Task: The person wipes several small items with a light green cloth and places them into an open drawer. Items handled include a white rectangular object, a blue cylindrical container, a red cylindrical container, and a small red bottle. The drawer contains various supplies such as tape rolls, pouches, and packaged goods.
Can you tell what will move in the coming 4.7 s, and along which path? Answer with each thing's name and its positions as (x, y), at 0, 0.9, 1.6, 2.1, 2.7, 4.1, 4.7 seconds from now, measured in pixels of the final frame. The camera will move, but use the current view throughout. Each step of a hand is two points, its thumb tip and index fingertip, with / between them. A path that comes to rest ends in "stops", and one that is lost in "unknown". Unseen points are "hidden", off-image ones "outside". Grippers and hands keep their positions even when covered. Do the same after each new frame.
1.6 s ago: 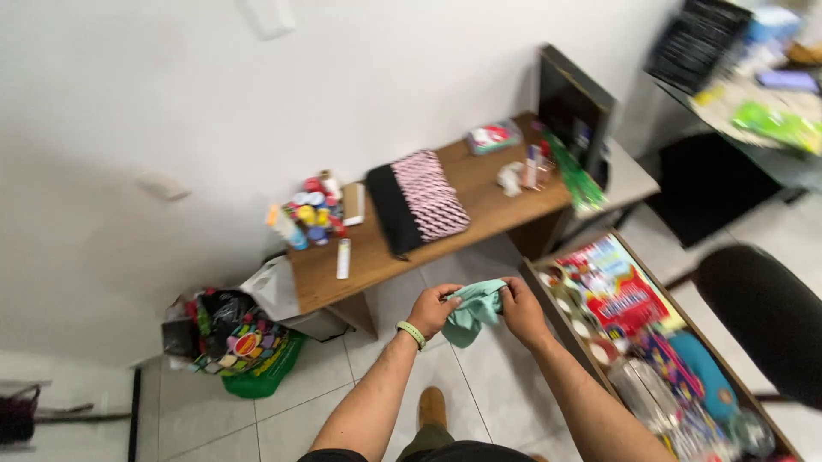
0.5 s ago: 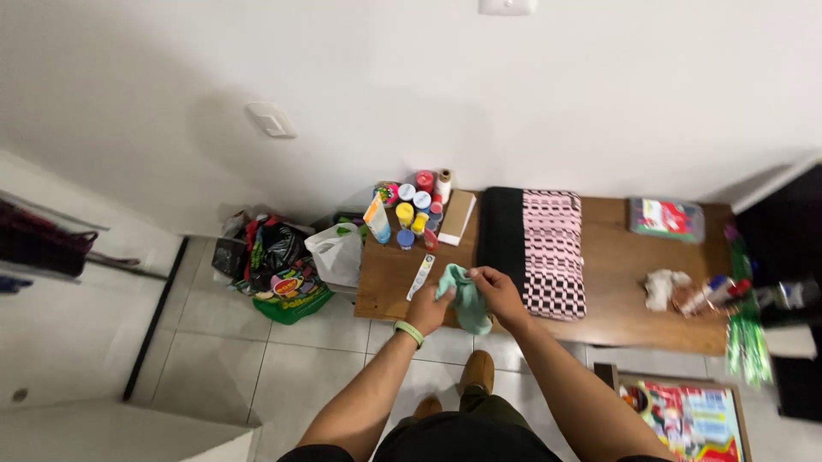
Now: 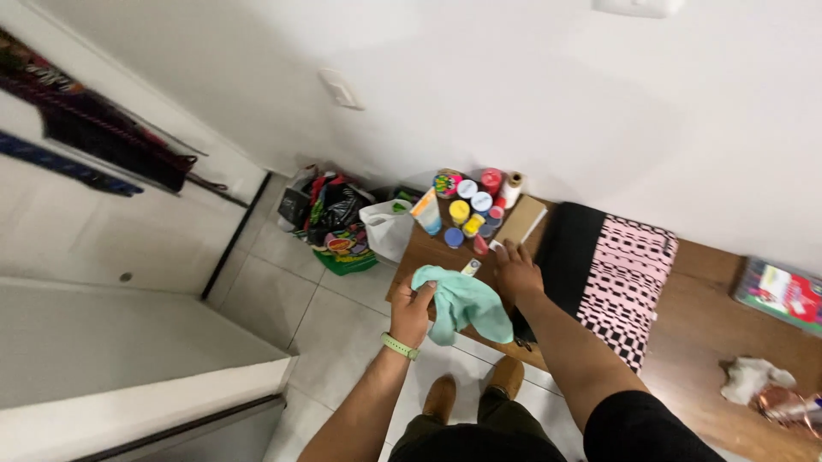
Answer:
light green cloth: (462, 305) (432, 325) outside outside outside outside outside
green and white notepad with cardboard back: (520, 223) (567, 287) (513, 440) outside outside outside outside
left hand: (435, 278)/(435, 284) (417, 287)/(421, 314) outside outside outside outside outside
right hand: (495, 268)/(498, 247) (590, 302)/(564, 286) (561, 441)/(539, 430) outside outside outside outside

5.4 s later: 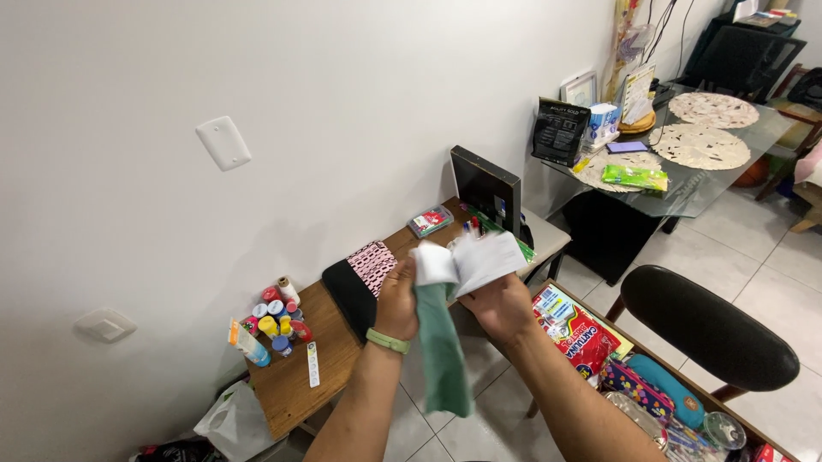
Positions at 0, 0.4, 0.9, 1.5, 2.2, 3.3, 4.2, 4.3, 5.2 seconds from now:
light green cloth: (442, 349) (442, 339) (469, 344) (465, 350) (491, 351) (507, 349) (533, 349) (550, 349) (647, 350)
green and white notepad with cardboard back: (470, 263) (477, 273) (499, 269) (479, 258) (494, 263) (596, 278) (613, 324) (626, 330) (719, 345)
left hand: (413, 255)/(430, 258) (420, 263)/(441, 264) (456, 281)/(464, 261) (473, 285)/(473, 265) (460, 284)/(469, 264) (498, 263)/(505, 260) (572, 299)/(573, 297) (584, 310)/(585, 300) (678, 325)/(673, 306)
right hand: (485, 261)/(460, 254) (538, 259)/(481, 241) (547, 260)/(477, 243) (506, 258)/(465, 255) (499, 250)/(487, 240) (639, 267)/(623, 247) (649, 351)/(649, 332) (672, 365)/(662, 337) (758, 366)/(766, 364)

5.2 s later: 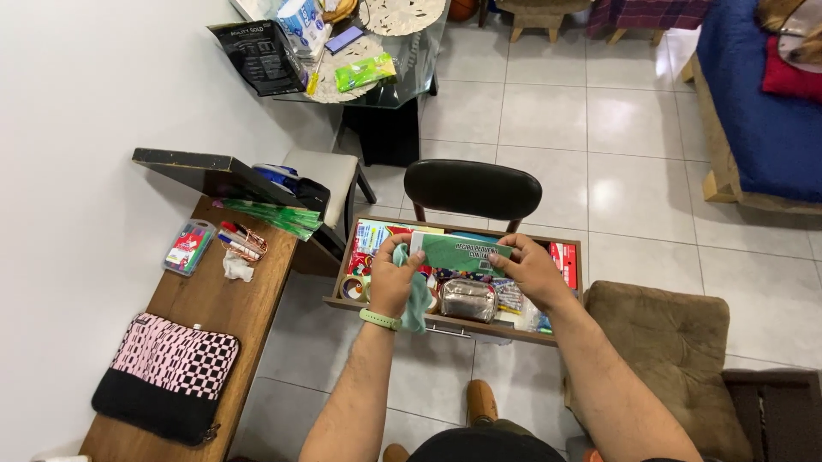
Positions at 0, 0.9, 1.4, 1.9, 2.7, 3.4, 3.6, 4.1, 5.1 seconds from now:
green and white notepad with cardboard back: (460, 253) (478, 230) (467, 238) (454, 245) (445, 228) (444, 240) (440, 245) (436, 246) (423, 246)
left hand: (425, 255)/(414, 237) (414, 250)/(415, 249) (433, 247)/(430, 247) (426, 245)/(423, 242) (419, 243)/(417, 240) stops
right hand: (489, 256)/(496, 246) (490, 240)/(494, 230) (476, 245)/(480, 238) (465, 249)/(466, 242) (456, 237)/(457, 229) (455, 242)/(456, 236) (451, 247)/(449, 239) (449, 247)/(447, 240) (429, 246)/(428, 242)

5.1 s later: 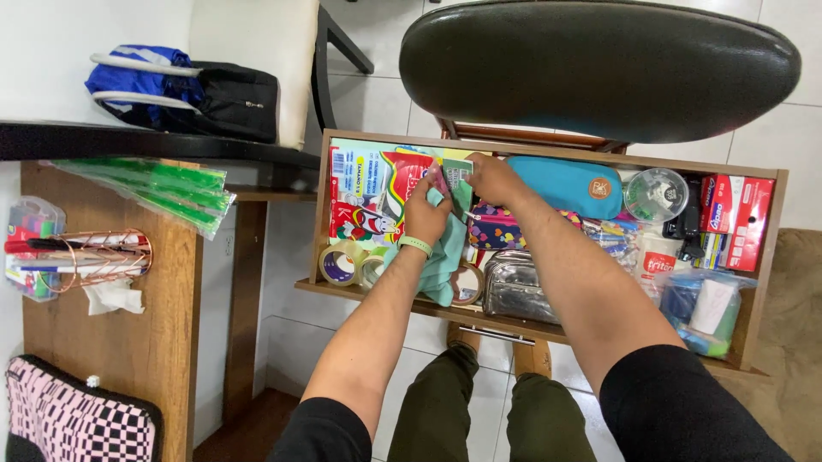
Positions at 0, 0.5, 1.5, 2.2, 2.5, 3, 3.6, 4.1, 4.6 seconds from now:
light green cloth: (441, 254) (439, 258) (435, 259) (420, 253) (424, 247) (418, 268) (454, 398) outside outside
red Cartulina paper pack: (384, 195) (392, 194) (393, 180) stops
purple and pink patterned pencil case: (511, 230) (511, 230) (511, 230) (517, 219) (516, 220) (521, 223) (526, 207) stops
left hand: (449, 198)/(437, 174) (467, 206)/(466, 171) (442, 221)/(447, 194) (471, 242)/(462, 208) (480, 236)/(468, 206) (454, 265)/(462, 246) (279, 402)/(332, 388) outside outside
right hand: (468, 178)/(465, 167) (469, 172)/(473, 168) (510, 171)/(514, 169) (525, 230)/(519, 209) (525, 225)/(518, 207) (502, 243)/(501, 228) (423, 356)/(422, 330) outside outside

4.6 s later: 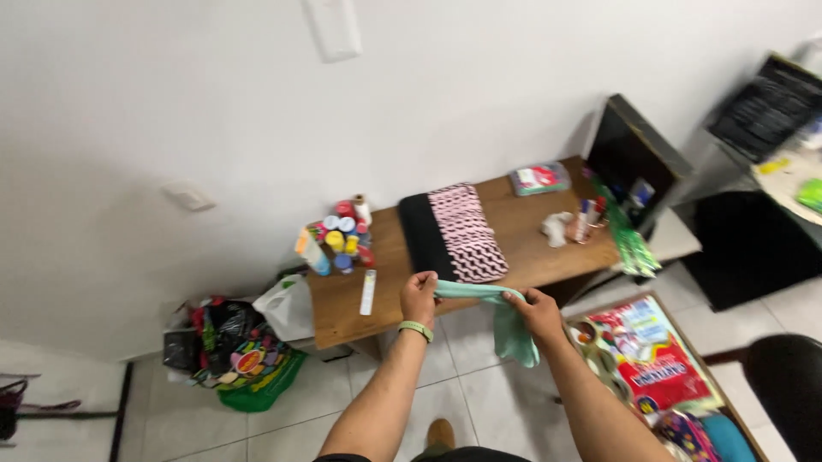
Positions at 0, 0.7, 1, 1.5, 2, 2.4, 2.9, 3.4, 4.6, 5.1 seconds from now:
light green cloth: (503, 314) (437, 229) (413, 238) (396, 263) (382, 239) (369, 210) (398, 200) (418, 208) (700, 443) outside
small jar with blue lid: (343, 262) (343, 262) (343, 262) (342, 263) (343, 253) (358, 199) (382, 166) (406, 166) hidden outside
left hand: (435, 275)/(434, 274) (372, 286)/(369, 277) (335, 292)/(348, 286) (353, 271)/(339, 255) (347, 256)/(330, 244) (366, 193)/(366, 191) (385, 166)/(363, 138) (396, 171)/(390, 140) (730, 440)/(782, 431) outside
right hand: (504, 296)/(508, 295) (447, 215)/(443, 203) (408, 234)/(404, 221) (392, 250)/(396, 231) (380, 228)/(386, 221) (372, 189)/(357, 175) (392, 172)/(390, 155) (428, 162)/(418, 164) outside/(780, 437) outside

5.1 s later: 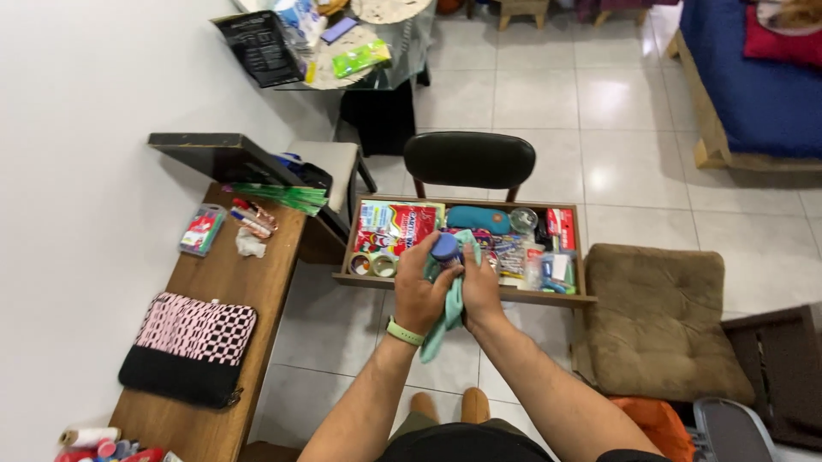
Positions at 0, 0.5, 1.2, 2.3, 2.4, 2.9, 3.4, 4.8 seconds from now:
light green cloth: (452, 295) (516, 273) (561, 292) (524, 303) (522, 304) (518, 302) (518, 300) (424, 348)
small jar with blue lid: (446, 249) (482, 238) (512, 269) (502, 284) (502, 284) (497, 279) (499, 281) hidden
left hand: (462, 268)/(437, 232) (491, 250)/(479, 219) (515, 282)/(512, 257) (500, 285)/(503, 273) (496, 287)/(503, 272) (493, 287)/(496, 266) (493, 277)/(496, 274) (405, 350)/(388, 331)
right hand: (466, 241)/(453, 243) (520, 248)/(523, 250) (562, 281)/(559, 271) (505, 295)/(506, 287) (506, 293)/(509, 285) (503, 302)/(508, 280) (509, 299)/(510, 290) (446, 344)/(450, 333)

